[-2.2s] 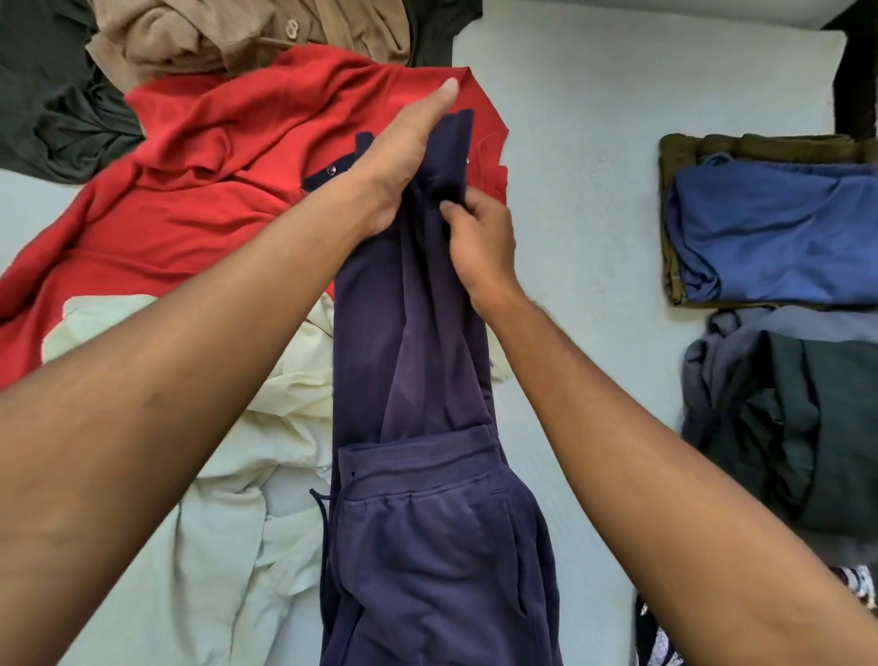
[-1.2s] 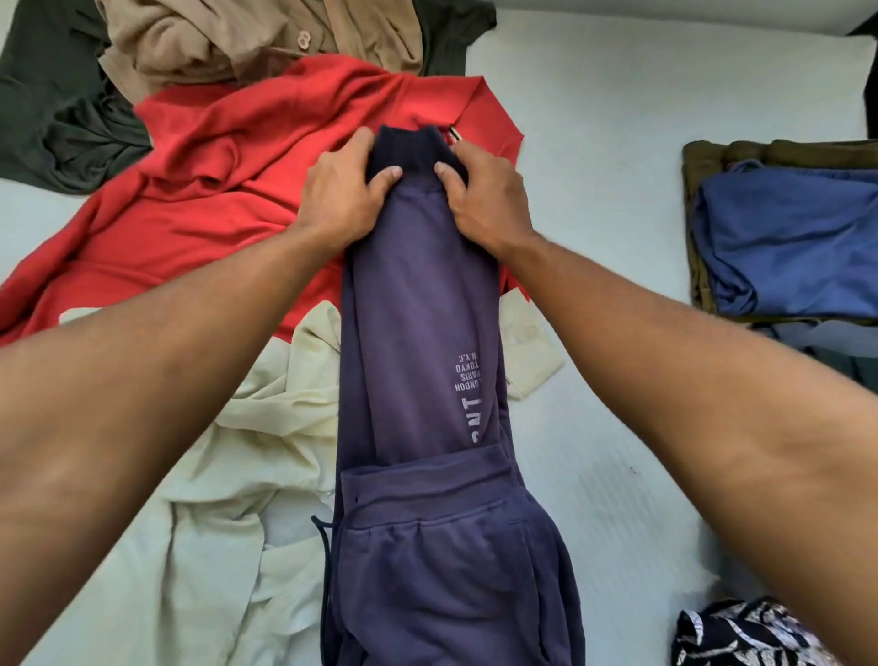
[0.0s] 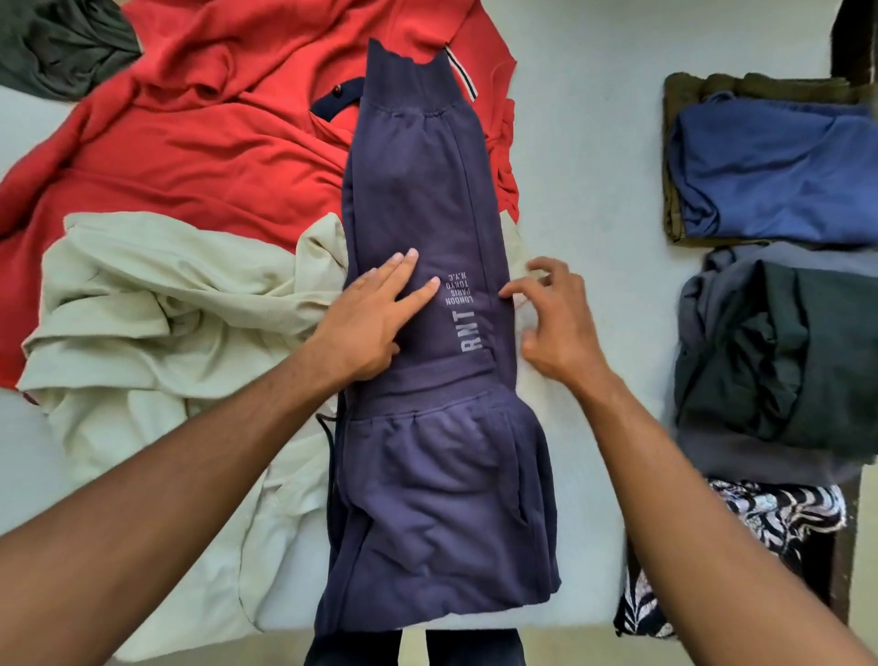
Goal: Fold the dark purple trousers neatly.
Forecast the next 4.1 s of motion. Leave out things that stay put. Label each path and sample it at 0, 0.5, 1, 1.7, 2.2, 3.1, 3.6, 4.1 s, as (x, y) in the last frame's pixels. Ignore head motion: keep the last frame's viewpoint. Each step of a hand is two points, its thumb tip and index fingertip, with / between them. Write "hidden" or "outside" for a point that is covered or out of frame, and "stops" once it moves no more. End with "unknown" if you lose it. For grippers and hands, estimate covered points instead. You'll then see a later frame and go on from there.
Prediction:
dark purple trousers: (432, 364) (428, 361) (427, 351) (422, 283) (419, 271) (419, 276) (465, 527) (436, 380)
left hand: (390, 350)/(426, 277) (393, 446)/(381, 383) (391, 420)/(411, 398) (375, 62)/(366, 1) (394, 488)/(404, 420) (367, 479)/(379, 453) outside (355, 284)/(354, 259)
right hand: (531, 331)/(506, 297) (445, 427)/(470, 355) (473, 428)/(485, 364) (484, 122)/(497, 86) (490, 458)/(482, 394) (521, 441)/(526, 449) (597, 630)/(608, 627) (496, 291)/(476, 263)

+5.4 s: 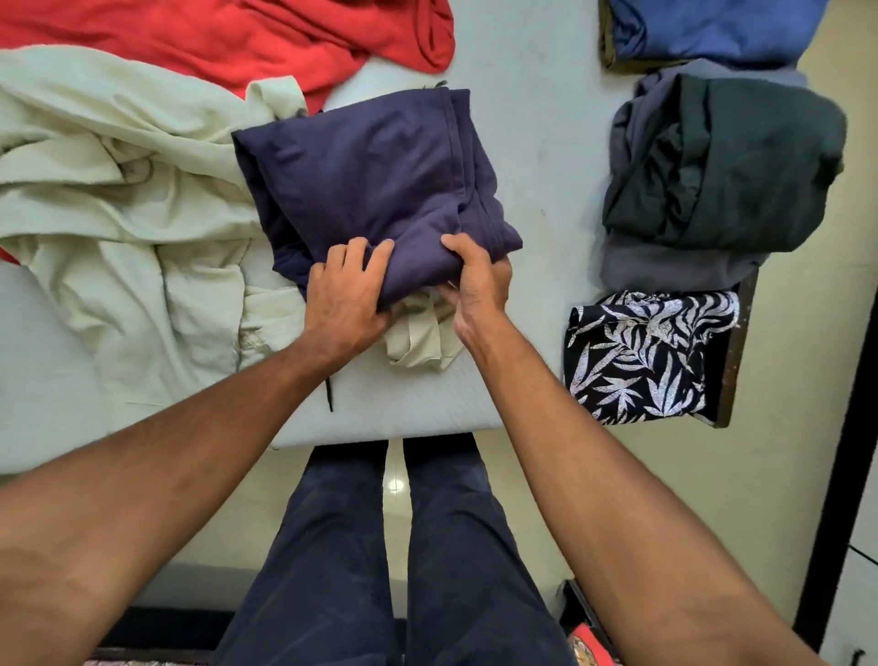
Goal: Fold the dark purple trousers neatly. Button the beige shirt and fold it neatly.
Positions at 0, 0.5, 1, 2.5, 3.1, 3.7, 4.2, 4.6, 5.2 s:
dark purple trousers: (377, 189) (488, 213) (694, 369) (656, 364) (669, 379) (664, 374) (673, 345) stops
beige button-up shirt: (144, 213) (144, 213) (144, 213) (144, 213) (144, 213) (144, 213) (144, 213) (149, 250) (288, 277)
left hand: (385, 314)/(382, 249) (445, 333)/(449, 282) (621, 441)/(656, 401) (523, 352)/(517, 346) (699, 375)/(696, 379) (533, 368)/(535, 373) (189, 272)/(124, 226) (140, 178)/(79, 91) (239, 274)/(241, 246)
right hand: (439, 246)/(461, 235) (536, 266)/(562, 227) (726, 432)/(758, 397) (619, 385)/(643, 345) (684, 369)/(683, 352) (668, 362)/(668, 351) (307, 236)/(322, 192) (199, 141)/(210, 146) (478, 186)/(480, 157)

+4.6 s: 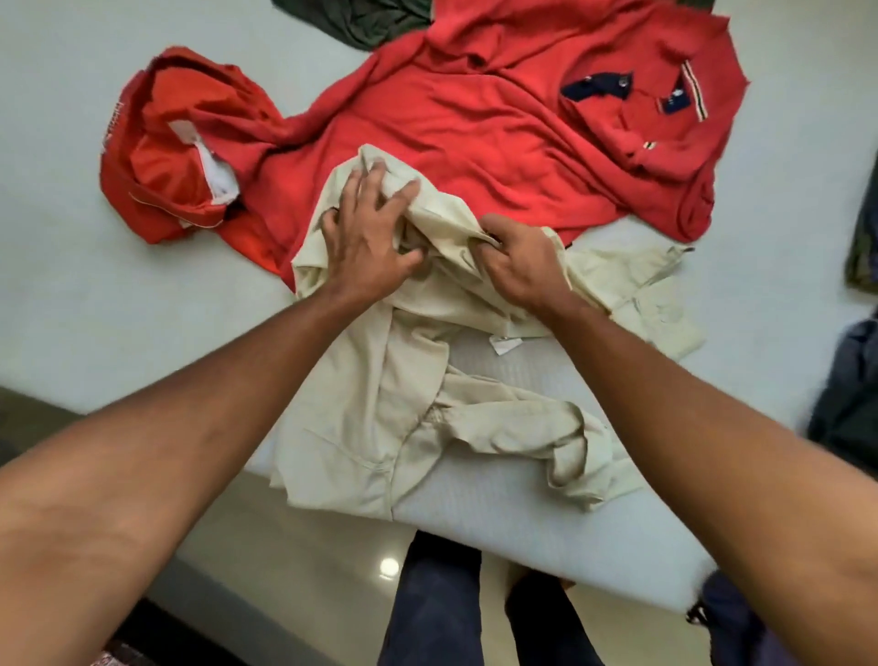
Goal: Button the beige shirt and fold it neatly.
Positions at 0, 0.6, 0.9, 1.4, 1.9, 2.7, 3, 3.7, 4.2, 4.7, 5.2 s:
beige button-up shirt: (418, 323) (509, 378) (510, 406) (509, 416) (515, 429) (544, 78) (515, 75) (528, 115) (533, 121) (506, 154) (509, 139)
left hand: (421, 258)/(412, 186) (467, 362)/(463, 332) (454, 365)/(472, 311) (408, 355)/(421, 340) (410, 327)/(417, 311) outside (434, 194)/(402, 163) (506, 237)/(475, 249) (330, 260)/(332, 295) (387, 235)/(376, 212) (404, 184)/(402, 193)
right hand: (485, 247)/(490, 252) (711, 358)/(714, 329) (481, 384)/(493, 326) (591, 334)/(586, 315) (640, 308)/(610, 255) outside (543, 168)/(565, 155) (712, 175)/(695, 193) (612, 276)/(630, 259) (667, 320)/(701, 257) (474, 295)/(479, 255)

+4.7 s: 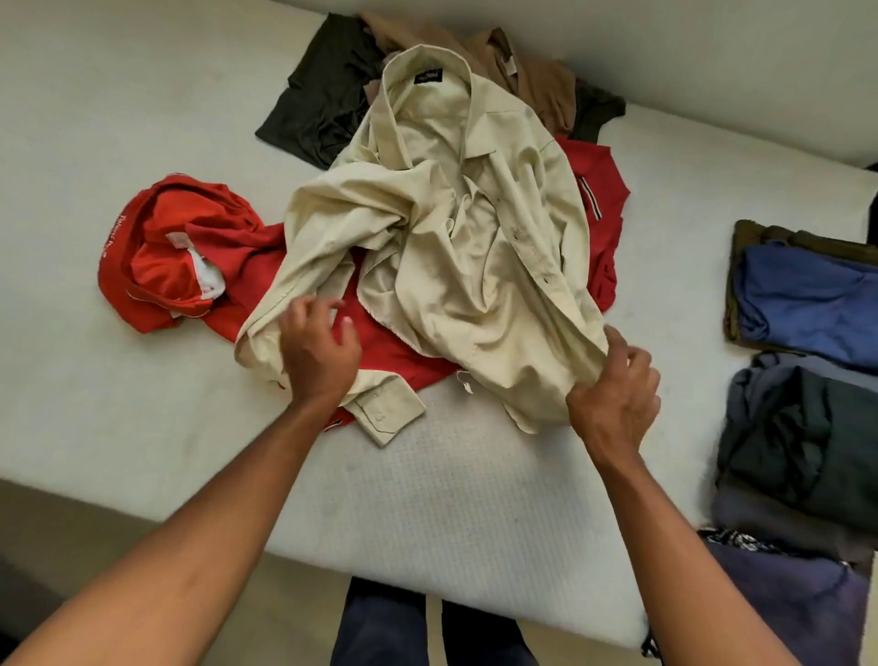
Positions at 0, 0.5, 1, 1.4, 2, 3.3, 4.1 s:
beige button-up shirt: (446, 254) (447, 246) (428, 286) (444, 338) (434, 328) (442, 339) (460, 332)
left hand: (352, 322)/(342, 304) (366, 275)/(365, 282) (314, 458)/(301, 472) (364, 567)/(354, 567) (274, 314)/(254, 290) (388, 427)/(368, 402) (414, 401)/(398, 385)
right hand: (578, 381)/(597, 331) (429, 363)/(431, 330) (435, 474)/(443, 480) (451, 564)/(457, 560) (357, 305)/(370, 267) (444, 347)/(448, 357) (445, 357)/(456, 363)

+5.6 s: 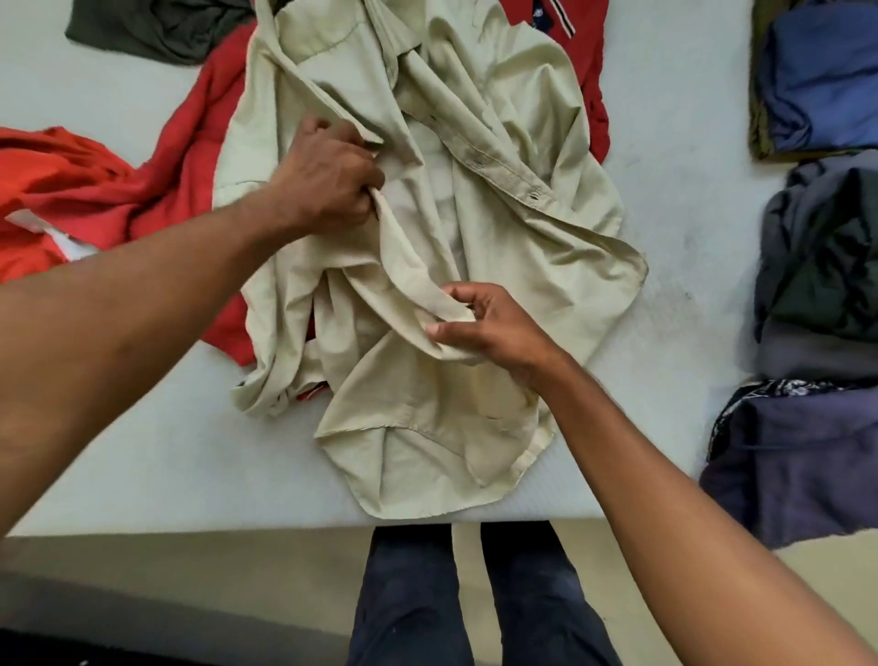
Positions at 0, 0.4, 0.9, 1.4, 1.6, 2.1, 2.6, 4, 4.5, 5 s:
beige button-up shirt: (439, 247) (408, 235) (411, 246) (421, 239) (414, 240) (407, 250) (413, 266) (419, 307) (428, 325) (421, 323)
left hand: (358, 195)/(356, 192) (185, 127)/(167, 125) (298, 146)/(310, 120) (320, 248)/(282, 229) (329, 241)/(291, 216) (329, 269)/(332, 278) (382, 340)/(381, 345) (486, 477)/(469, 484) (469, 484)/(463, 485) (459, 504)/(450, 506)
right hand: (431, 336)/(426, 312) (399, 465)/(384, 462) (460, 473)/(449, 448) (547, 296)/(553, 250) (570, 233)/(579, 203) (503, 353)/(490, 315) (557, 431)/(509, 368) (548, 501)/(542, 446) (499, 483)/(485, 463) (512, 498)/(492, 473)

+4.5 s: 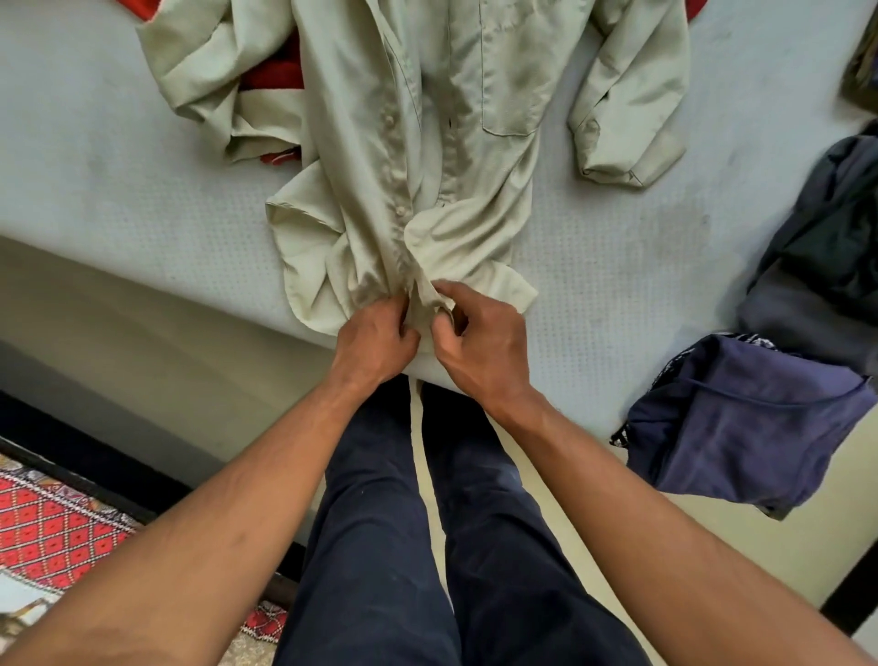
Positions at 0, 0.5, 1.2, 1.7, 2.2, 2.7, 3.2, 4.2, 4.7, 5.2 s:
beige button-up shirt: (432, 110) (425, 123) (427, 130) (427, 118) stops
left hand: (412, 323)/(405, 322) (394, 338)/(384, 338) (396, 289)/(398, 279) (402, 294)/(397, 290) (401, 293)/(396, 290) (410, 288)/(407, 283) (410, 285)/(407, 282) stops
right hand: (444, 308)/(437, 286) (449, 349)/(439, 322) (427, 333)/(435, 334) (423, 282)/(422, 279) (425, 290)/(430, 279) (422, 291)/(425, 278) (426, 278)/(429, 267) (424, 280)/(422, 269) (415, 287)/(419, 274) (424, 292)/(423, 277)

